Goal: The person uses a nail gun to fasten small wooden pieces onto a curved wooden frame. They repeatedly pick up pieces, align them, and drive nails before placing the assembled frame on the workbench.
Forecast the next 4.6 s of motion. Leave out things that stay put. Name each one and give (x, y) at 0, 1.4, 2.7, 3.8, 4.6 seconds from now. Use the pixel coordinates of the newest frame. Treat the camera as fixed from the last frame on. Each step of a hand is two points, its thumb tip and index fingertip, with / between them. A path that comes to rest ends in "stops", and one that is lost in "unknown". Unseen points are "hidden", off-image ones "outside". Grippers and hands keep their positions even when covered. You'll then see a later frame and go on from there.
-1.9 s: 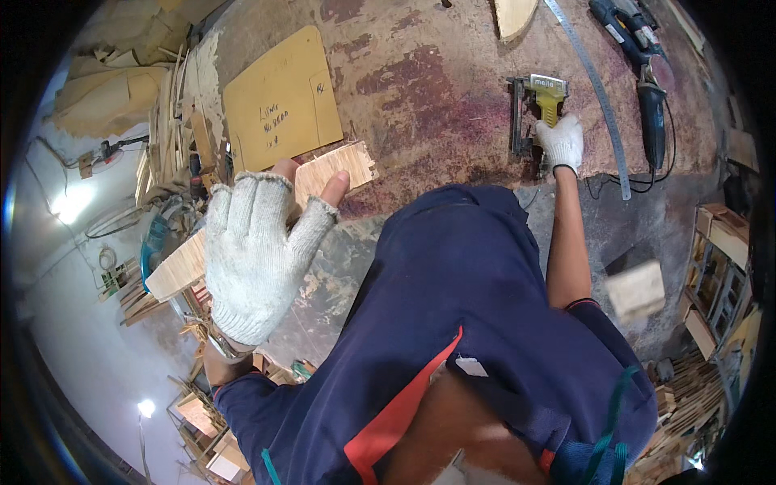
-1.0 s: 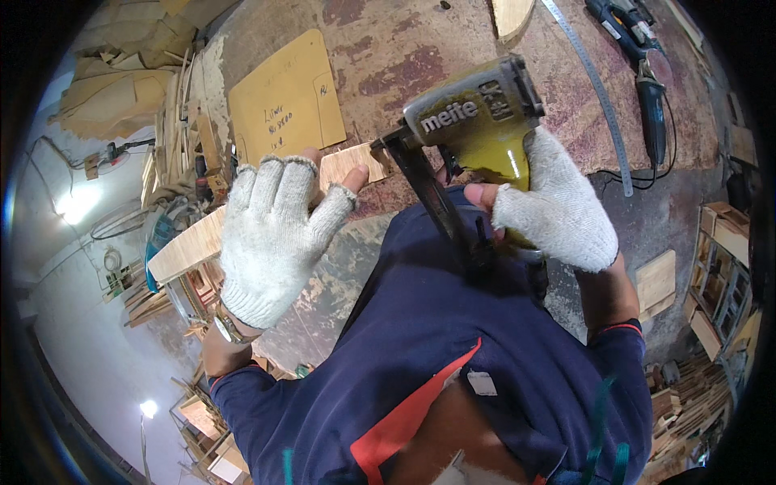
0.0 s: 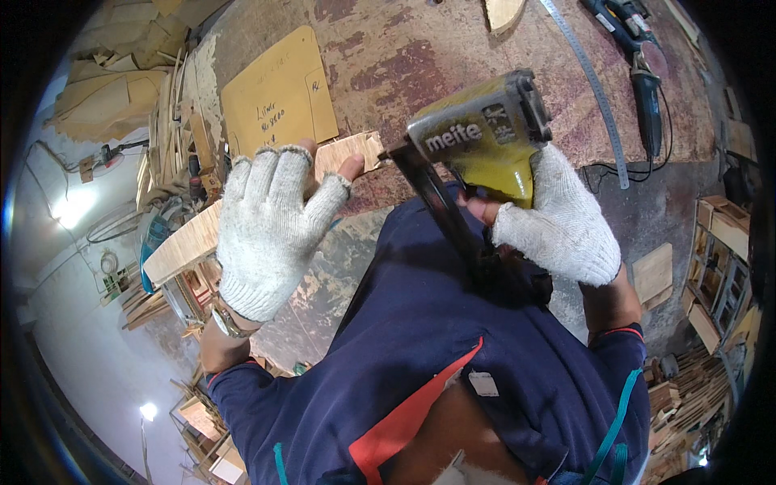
yellow Meite nail gun: (475, 148) (532, 144) (514, 145) (528, 159) (525, 162)
curved wooden frame: (267, 194) (364, 178) (366, 178) (375, 179) (382, 169)
left hand: (318, 201)/(349, 158) (433, 171)/(435, 139) (437, 176)/(435, 148) (446, 181)/(440, 150) (441, 174)/(435, 146)
right hand: (480, 211)/(478, 153) (528, 153)/(519, 143) (509, 154)/(502, 150) (518, 171)/(515, 164) (517, 170)/(511, 167)

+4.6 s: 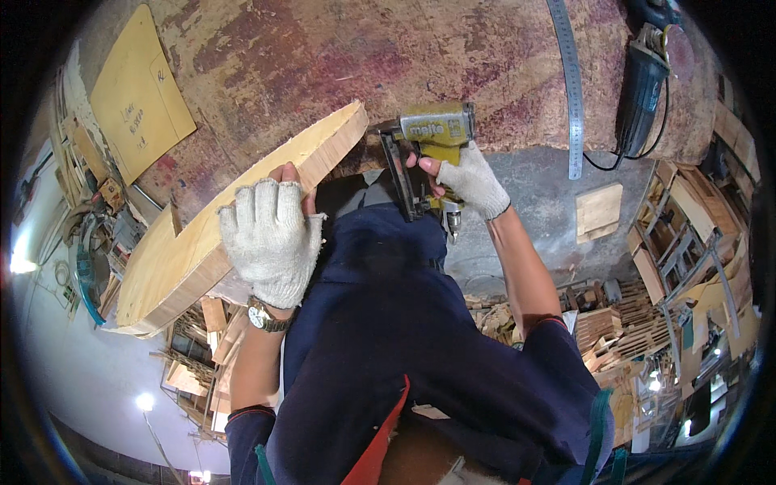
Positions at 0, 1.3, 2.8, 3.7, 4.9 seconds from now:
yellow Meite nail gun: (433, 142) (409, 150) (385, 199) (410, 152) (349, 203)
curved wooden frame: (224, 224) (211, 223) (203, 243) (199, 241) (186, 254)
left hand: (304, 195)/(287, 164) (254, 240)/(230, 209) (271, 250)/(252, 216) (253, 228)/(231, 199) (260, 226)/(234, 194)
right hand: (418, 159)/(413, 146) (390, 177)/(389, 159) (360, 240)/(370, 195) (393, 185)/(395, 159) (343, 247)/(340, 207)

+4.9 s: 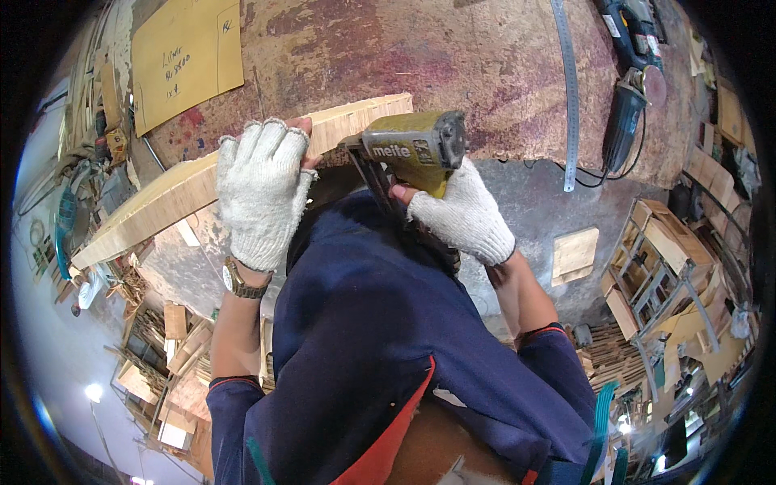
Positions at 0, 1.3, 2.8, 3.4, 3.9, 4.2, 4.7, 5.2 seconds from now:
yellow Meite nail gun: (409, 155) (412, 178) (393, 164) (392, 166) (340, 196) (340, 199) (328, 188) (304, 218)
curved wooden frame: (224, 170) (218, 175) (181, 180) (170, 195) (172, 193) (172, 192) (167, 202) (165, 206)
left hand: (313, 164)/(303, 122) (231, 221)/(213, 182) (226, 188)/(210, 154) (185, 214)/(162, 174) (185, 212)/(163, 179) (187, 212)/(165, 177) (196, 228)/(174, 194) (203, 230)/(180, 198)
right hand: (396, 192)/(395, 162) (373, 209)/(388, 185) (356, 201)/(375, 173) (359, 210)/(376, 176) (310, 242)/(333, 202) (309, 240)/(333, 203) (294, 233)/(322, 191) (271, 257)/(297, 229)

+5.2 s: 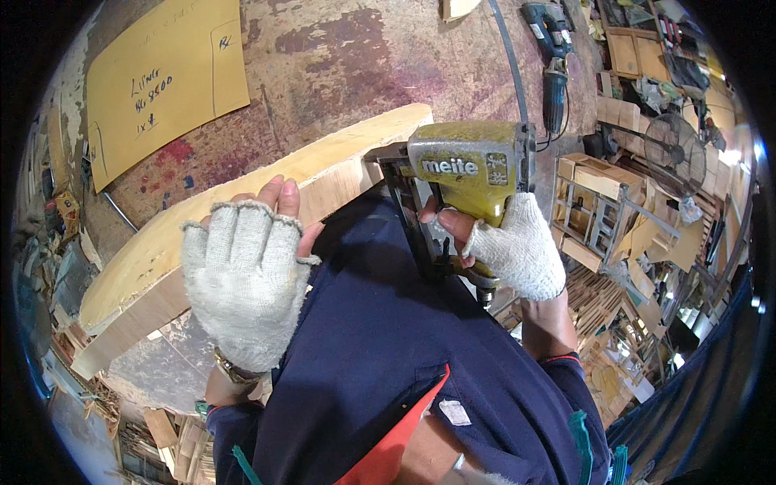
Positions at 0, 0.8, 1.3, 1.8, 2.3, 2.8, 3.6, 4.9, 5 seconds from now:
yellow Meite nail gun: (463, 176) (443, 184) (457, 158) (452, 148) (411, 177) (416, 191) (519, 162) (593, 201) (590, 203)
curved wooden frame: (242, 209) (217, 210) (209, 177) (198, 181) (192, 198) (199, 232) (317, 143) (449, 160) (446, 162)
left hand: (304, 233)/(286, 185) (308, 226)/(279, 145) (191, 219)/(164, 160) (195, 221)/(165, 163) (207, 229)/(174, 172) (223, 256)/(192, 206) (210, 238)/(178, 201) (457, 222)/(461, 182) (458, 220)/(465, 182)
right hand: (435, 220)/(436, 197) (413, 232)/(415, 192) (438, 214)/(431, 169) (427, 207)/(421, 173) (383, 250)/(392, 189) (392, 254)/(400, 195) (498, 187)/(505, 161) (576, 227)/(575, 191) (569, 233)/(571, 195)

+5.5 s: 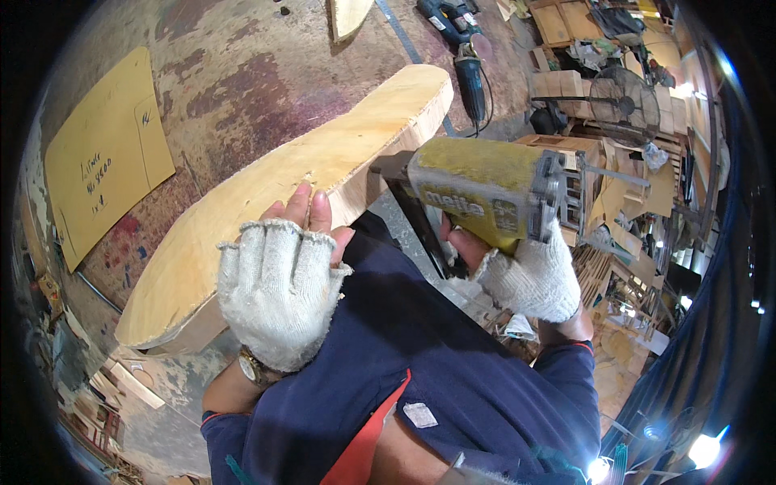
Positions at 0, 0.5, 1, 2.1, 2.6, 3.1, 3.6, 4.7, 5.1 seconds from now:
yellow Meite nail gun: (473, 200) (491, 118) (492, 105) (434, 121) (436, 140) (465, 204) (473, 259) (487, 243) (450, 284)
curved wooden frame: (285, 194) (301, 149) (293, 148) (238, 176) (231, 210) (239, 203) (226, 221) (232, 208) (211, 215)
left hand: (337, 233)/(319, 197) (303, 182)/(276, 136) (301, 177)/(273, 134) (309, 179)/(269, 95) (236, 263)/(195, 218) (265, 278)/(230, 242) (263, 286)/(247, 257) (234, 270)/(220, 230) (238, 270)/(210, 219)
right hand: (451, 242)/(452, 194) (485, 151)/(472, 142) (484, 145)/(469, 125) (439, 178)/(426, 116) (420, 200)/(415, 145) (426, 256)/(439, 191) (421, 305)/(429, 241) (433, 293)/(454, 224) (394, 330)/(425, 251)

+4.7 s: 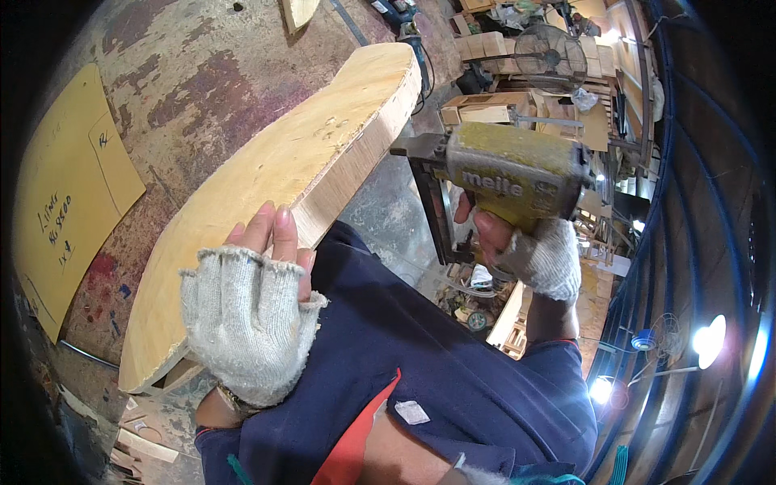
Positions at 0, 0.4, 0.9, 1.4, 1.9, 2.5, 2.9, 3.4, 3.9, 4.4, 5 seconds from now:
yellow Meite nail gun: (503, 182) (490, 214) (481, 208) (460, 215) (455, 240) (457, 251) (438, 264) (410, 302) (477, 257) (438, 218) (424, 253)
curved wooden frame: (285, 188) (266, 198) (247, 216) (231, 237) (214, 267) (193, 262) (193, 256) (178, 279) (181, 276) (189, 250) (186, 257)
left hand: (292, 252)/(282, 211) (296, 252)/(280, 197) (320, 255)/(235, 185) (242, 293)/(180, 246) (250, 296)/(185, 245) (245, 307)/(221, 269) (243, 306)/(217, 268) (238, 299)/(176, 258) (238, 293)/(130, 225) (189, 270)/(110, 203) (202, 267)/(123, 204)
right hand: (472, 227)/(472, 173) (456, 261)/(461, 195) (441, 260)/(443, 197) (428, 261)/(426, 208) (415, 286)/(421, 230) (408, 305)/(415, 237) (385, 316)/(387, 251) (383, 345)/(372, 287) (424, 303)/(441, 233) (412, 272)/(417, 207) (388, 303)/(390, 235)

